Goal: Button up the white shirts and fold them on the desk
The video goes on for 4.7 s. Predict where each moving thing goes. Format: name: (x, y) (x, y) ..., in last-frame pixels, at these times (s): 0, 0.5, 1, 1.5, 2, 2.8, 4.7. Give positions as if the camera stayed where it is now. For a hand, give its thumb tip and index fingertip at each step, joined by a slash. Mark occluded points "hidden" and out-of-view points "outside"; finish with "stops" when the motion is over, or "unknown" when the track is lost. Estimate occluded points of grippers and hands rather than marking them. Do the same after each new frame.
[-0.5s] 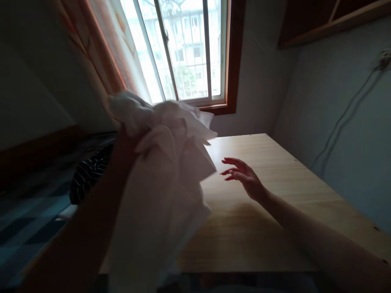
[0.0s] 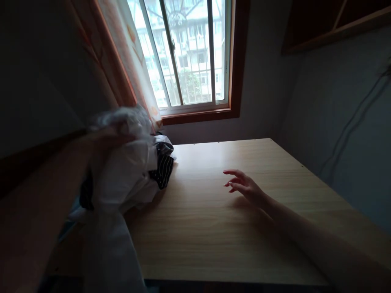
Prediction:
right hand: (230, 184)/(225, 173) (233, 180)/(228, 172) (237, 173)/(239, 159) (228, 182)/(232, 171) unknown

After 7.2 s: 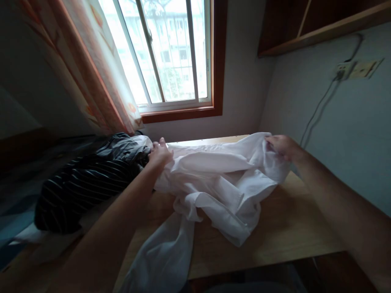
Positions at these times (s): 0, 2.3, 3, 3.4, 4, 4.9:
white button-up shirt: (214, 179) (231, 200) (222, 192) (223, 189) (228, 198) (224, 197)
right hand: (265, 138)/(264, 143) (213, 165)/(216, 158) (214, 149)/(216, 144) (201, 158)/(198, 154) (205, 182)/(203, 171) (207, 185)/(201, 170)

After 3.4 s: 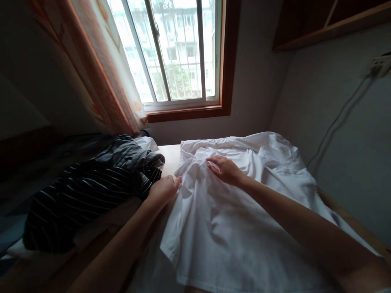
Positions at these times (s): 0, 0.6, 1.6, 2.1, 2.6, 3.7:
white button-up shirt: (235, 203) (241, 214) (236, 213) (239, 212) (243, 214) (247, 216)
left hand: (181, 178)/(175, 186) (183, 173)/(181, 179) unknown
right hand: (210, 166)/(206, 160) (214, 194)/(211, 180) (216, 197)/(210, 179) (208, 218)/(196, 208) (226, 176)/(223, 170) (230, 176)/(231, 177)

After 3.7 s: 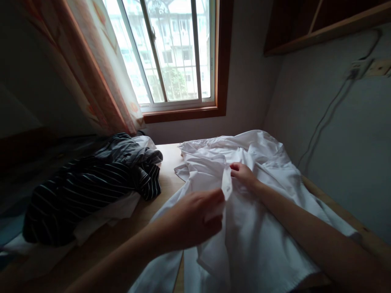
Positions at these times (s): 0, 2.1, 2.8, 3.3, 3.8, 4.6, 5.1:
white button-up shirt: (241, 203) (236, 206) (237, 204) (235, 205) (233, 206) (225, 209) (228, 208)
left hand: (219, 218)/(222, 214) (134, 126)/(127, 129) outside/(221, 272) unknown
right hand: (226, 170)/(227, 172) (220, 187)/(223, 194) (227, 172)/(227, 178) (226, 176)/(225, 181) (221, 188)/(225, 193) (226, 190)/(223, 178) (211, 164)/(211, 161)

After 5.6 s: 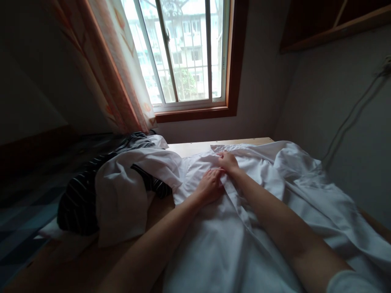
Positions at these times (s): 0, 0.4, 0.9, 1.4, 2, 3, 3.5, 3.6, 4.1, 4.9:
white button-up shirt: (238, 208) (242, 209) (240, 208) (242, 208) (243, 211) (242, 214) (246, 214) (247, 214) (247, 215) (244, 220)
left hand: (222, 185)/(226, 173) (207, 170)/(205, 164) (193, 167)/(189, 163) (196, 168)/(192, 163) (196, 168)/(192, 163) (195, 169)/(193, 164) (214, 177)/(214, 166) (216, 178)/(214, 169) stops
right hand: (219, 158)/(216, 154) (228, 158)/(225, 154) (230, 161)/(225, 156) (233, 158)/(231, 156) (214, 181)/(216, 170) (235, 216)/(227, 196) (252, 189)/(246, 186) (269, 172)/(264, 167) (305, 166)/(316, 169) (250, 185)/(254, 185)

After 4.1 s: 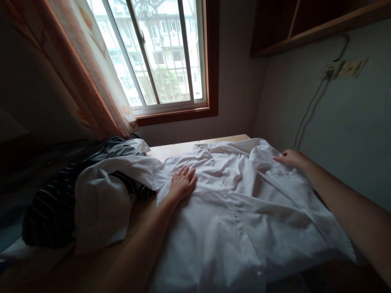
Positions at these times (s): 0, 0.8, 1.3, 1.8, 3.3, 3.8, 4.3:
white button-up shirt: (227, 208) (221, 211) (222, 209) (222, 208) (220, 205) (220, 203) (217, 207)
left hand: (196, 177)/(195, 170) (196, 177)/(194, 170) (195, 178)/(195, 168) (212, 169)/(212, 163) (209, 171)/(208, 163) (204, 156)/(199, 149) (200, 157)/(200, 155)
right hand: (273, 158)/(281, 160) (222, 179)/(227, 178) (218, 194)/(219, 192) (221, 185)/(218, 188) (232, 145)/(234, 151) (229, 151)/(230, 157) (224, 154)/(225, 160)

